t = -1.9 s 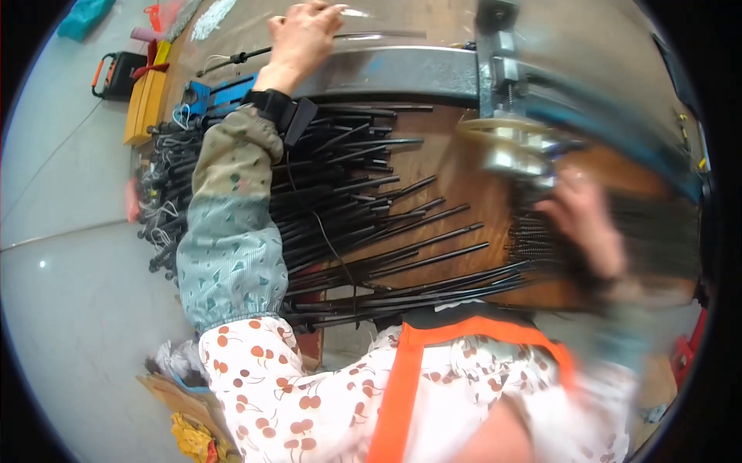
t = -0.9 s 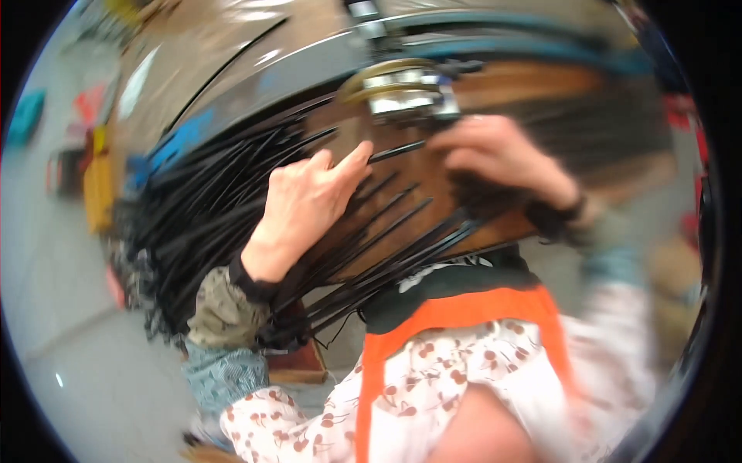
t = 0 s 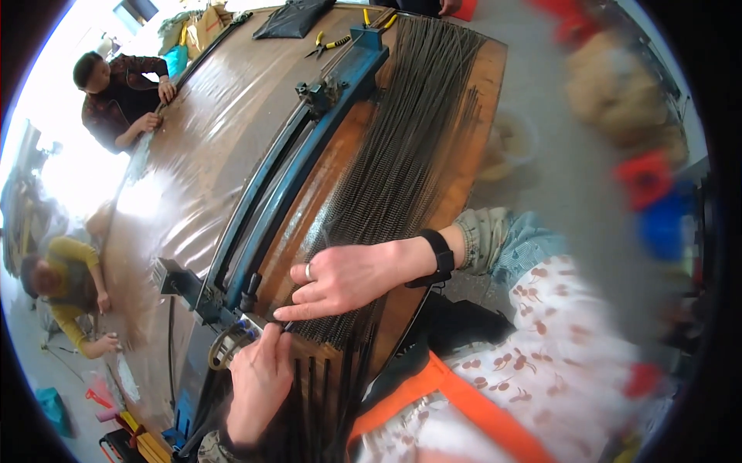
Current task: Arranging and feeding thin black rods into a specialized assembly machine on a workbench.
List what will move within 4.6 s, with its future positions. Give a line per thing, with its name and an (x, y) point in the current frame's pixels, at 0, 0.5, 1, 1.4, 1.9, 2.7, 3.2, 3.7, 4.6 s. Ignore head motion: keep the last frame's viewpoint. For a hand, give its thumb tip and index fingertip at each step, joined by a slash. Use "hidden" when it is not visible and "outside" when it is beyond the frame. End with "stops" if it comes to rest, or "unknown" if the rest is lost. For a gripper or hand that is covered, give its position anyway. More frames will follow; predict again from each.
black umbrella shaft rod: (241, 388) (186, 302) (169, 309) (177, 345) (99, 383) (166, 434) (183, 361) (186, 342) (155, 336)
long thin coil spring: (342, 214) (333, 160) (323, 187) (308, 198) (244, 193) (232, 192) hidden hidden hidden
left hand: (285, 339)/(277, 342) (209, 283)/(213, 239) (182, 302)/(182, 273) (190, 336)/(186, 299) (105, 387)/(94, 376) (166, 411)/(153, 400) (206, 296)/(204, 304) (195, 311)/(195, 318) (168, 315)/(164, 319)
right hand: (313, 302)/(277, 312) (321, 183)/(306, 164) (320, 220)/(297, 198) (280, 236)/(261, 220) (256, 208)/(250, 204) (239, 181)/(237, 182) (324, 93)/(322, 90) (297, 194)/(280, 190) (340, 294)/(314, 279)

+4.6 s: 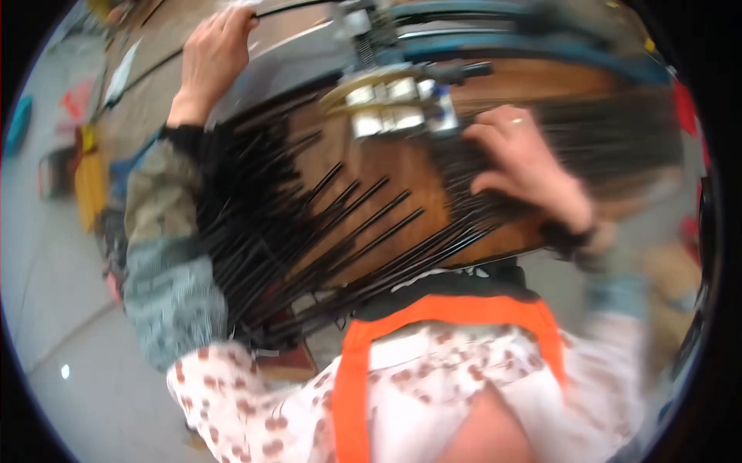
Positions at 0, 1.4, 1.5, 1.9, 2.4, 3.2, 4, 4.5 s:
black umbrella shaft rod: hidden (294, 228) (285, 230) (266, 252) (245, 247) (254, 243) outside outside
long thin coil spring: hidden (525, 135) (524, 135) (523, 145) (521, 138) (518, 126) (596, 66) (594, 86)
left hand: (258, 19)/(247, 21) (379, 185)/(379, 172) (384, 191)/(380, 185) (392, 209)/(388, 209) (363, 185)/(356, 183) (396, 207)/(391, 193) outside (316, 1)/outside
right hand: (478, 167)/(482, 134) (446, 151)/(431, 139) (454, 159)/(440, 144) (463, 177)/(432, 159) (456, 142)/(430, 132) (460, 159)/(427, 145) (583, 49)/(596, 33) (550, 54)/(559, 47)

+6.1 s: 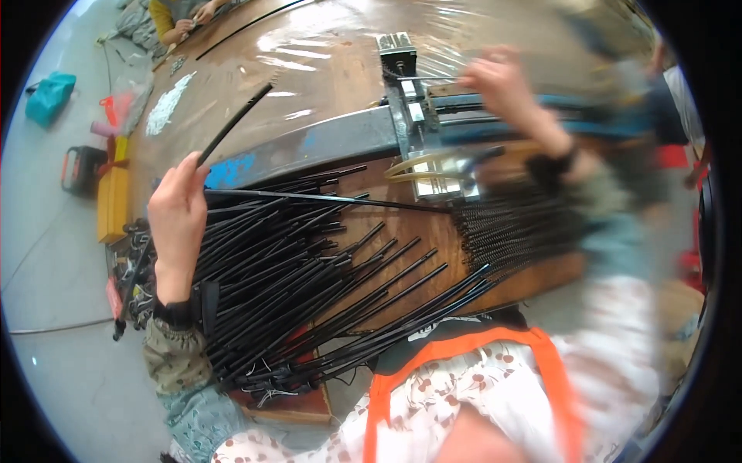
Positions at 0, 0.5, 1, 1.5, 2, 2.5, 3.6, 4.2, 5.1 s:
black umbrella shaft rod: (180, 191) (277, 136) (291, 133) (302, 129) (271, 97) (262, 99) stops
black umbrella shaft rod: (313, 197) (313, 197) (313, 197) (313, 197) (313, 197) (294, 199) (327, 188) (404, 78) (346, 121)
long thin coil spring: hidden hidden hidden hidden hidden hidden (533, 193) (563, 134) (526, 142)
black machine lever handle: (487, 154) (487, 154) (487, 154) (476, 151) (475, 142) stops
left hand: (203, 168)/(199, 151) (366, 112)/(351, 117) (354, 114)/(342, 119) (351, 115)/(340, 120) (304, 98)/(301, 90) (387, 218)/(391, 207) (448, 210)/(478, 188) (416, 92)/(461, 75) (359, 128)/(406, 95)
right hand: (466, 81)/(466, 83) (573, 99)/(575, 99) (536, 143)/(532, 125) (481, 165)/(477, 149) (490, 227)/(491, 214) (502, 209)/(494, 200) (508, 205)/(502, 173) (540, 126)/(552, 99) (505, 129)/(509, 116)

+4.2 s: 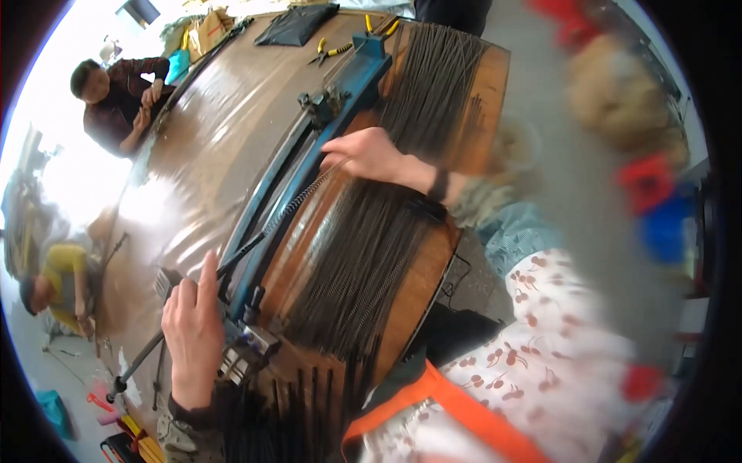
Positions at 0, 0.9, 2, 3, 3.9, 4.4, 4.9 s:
black umbrella shaft rod: (191, 303) (194, 368) (125, 412) (188, 426) (208, 346) (212, 341) (184, 324)
long thin coil spring: (348, 159) (298, 253) (274, 194) (286, 162) hidden hidden hidden
black machine lever handle: (254, 303) (254, 303) (254, 303) (254, 303) (254, 303) (281, 274) (269, 284)
left hand: (209, 299)/(213, 258) (204, 367)/(197, 331) (139, 420)/(124, 408) (184, 407)/(168, 391) (227, 298)/(227, 305) (217, 313)/(216, 322) (195, 313)/(191, 317)
right hand: (324, 177)/(308, 145) (270, 270)/(262, 256) (297, 200)/(285, 187) (293, 149)/(292, 152) (338, 119)/(322, 119) (325, 242)/(306, 235) (370, 270)/(343, 257)

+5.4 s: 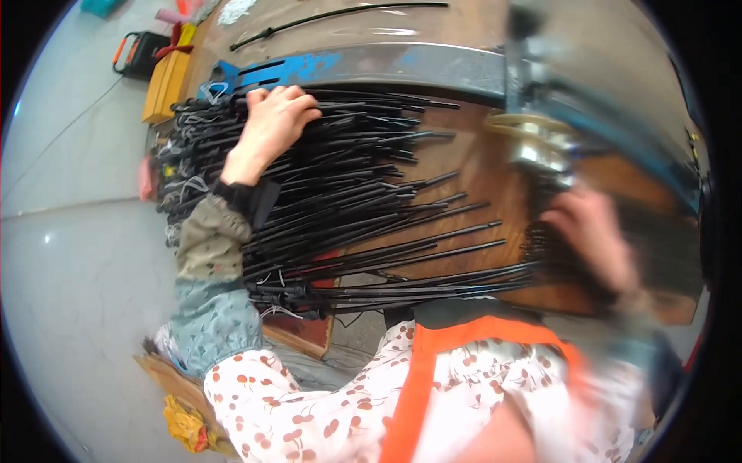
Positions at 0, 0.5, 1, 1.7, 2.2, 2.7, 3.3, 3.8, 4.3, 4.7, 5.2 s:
black umbrella shaft rod: (296, 106) (434, 169) (482, 187) (630, 76) (530, 31) outside (214, 46) (332, 27) (336, 31) (383, 26) (366, 24)
long thin coil spring: hidden (611, 221) (600, 245) (656, 194) (655, 167) (589, 69) (506, 13) hidden hidden hidden hidden
black machine lever handle: (585, 140) (585, 140) (585, 140) (585, 140) (585, 140) (585, 140) (585, 140) (585, 140) (585, 140) (585, 140) (580, 123)
left hand: (311, 112)/(309, 108) (480, 188)/(488, 173) (487, 199)/(488, 188) (540, 37)/(610, 53) (465, 32)/(512, 27) outside (245, 39)/(250, 13) (453, 32)/(435, 30) (461, 39)/(453, 36) (441, 32)/(430, 34) (462, 36)/(450, 36)
right hand: (552, 220)/(561, 211) (537, 214)/(543, 200) (535, 222)/(552, 195) (652, 174)/(666, 163) (601, 149)/(625, 127) (587, 83)/(583, 73) (514, 23)/(514, 22) (678, 149)/(678, 142) (670, 135)/(671, 128) (616, 152)/(620, 135) (583, 150)/(581, 129)

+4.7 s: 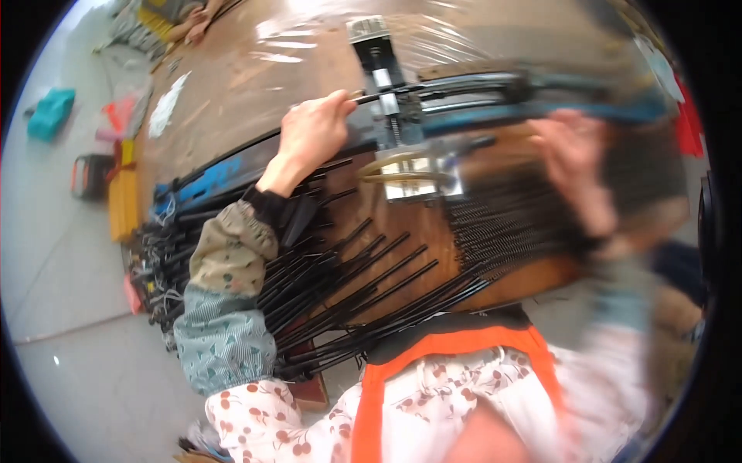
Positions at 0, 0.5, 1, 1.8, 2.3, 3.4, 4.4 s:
black umbrella shaft rod: (296, 125) (281, 129) (218, 130) (233, 126) (233, 126) hidden hidden
black umbrella shaft rod: hidden hidden hidden (306, 244) (329, 262) (381, 115) (151, 167)
long thin coil spring: hidden hidden hidden (519, 196) (520, 194) (608, 160) (417, 30)
black machine lever handle: (475, 144) (490, 142) (457, 141) stops
left hand: (347, 104)/(339, 108) (366, 101)/(356, 105) (242, 129)/(235, 133) (363, 235)/(367, 216) (376, 244)/(381, 232) (376, 119)/(442, 99) (153, 175)/(148, 146)
right hand: (538, 137)/(536, 122) (507, 152)/(498, 134) (491, 201)/(489, 191) (448, 223)/(447, 211) (437, 229)/(438, 193) (490, 122)/(501, 83) (355, 77)/(351, 71)

